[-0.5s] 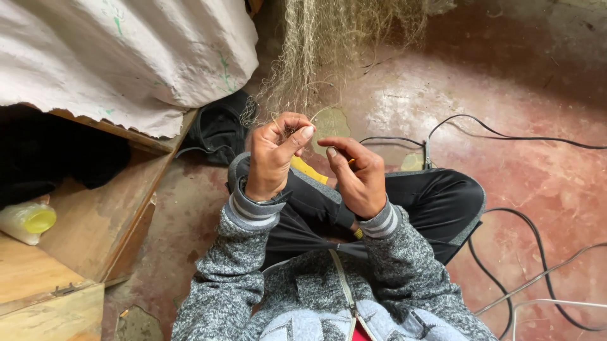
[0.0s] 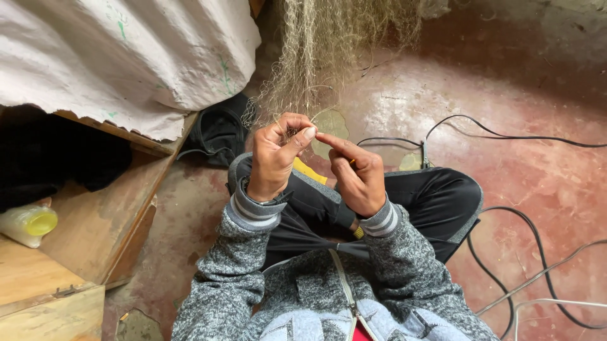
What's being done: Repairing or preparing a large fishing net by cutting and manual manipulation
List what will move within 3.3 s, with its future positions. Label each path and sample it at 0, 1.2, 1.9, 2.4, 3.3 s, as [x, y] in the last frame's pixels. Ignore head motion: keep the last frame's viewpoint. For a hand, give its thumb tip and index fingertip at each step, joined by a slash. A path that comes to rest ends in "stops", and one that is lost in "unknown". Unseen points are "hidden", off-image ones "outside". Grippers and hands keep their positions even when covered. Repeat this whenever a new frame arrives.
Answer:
pale mesh fishing net: [315, 52] [311, 55] [308, 60] [301, 63] [281, 54]
small yellow-handled cutter: [351, 162] [345, 158] [356, 154] [344, 149] [309, 128]
left hand: [311, 130]/[313, 131] [297, 128]/[308, 134] [295, 131]/[303, 141] [285, 135]/[294, 137] [261, 129]/[265, 125]
right hand: [335, 152]/[318, 136] [327, 148]/[314, 137] [332, 148]/[322, 147] [320, 138]/[314, 136] [287, 108]/[283, 103]

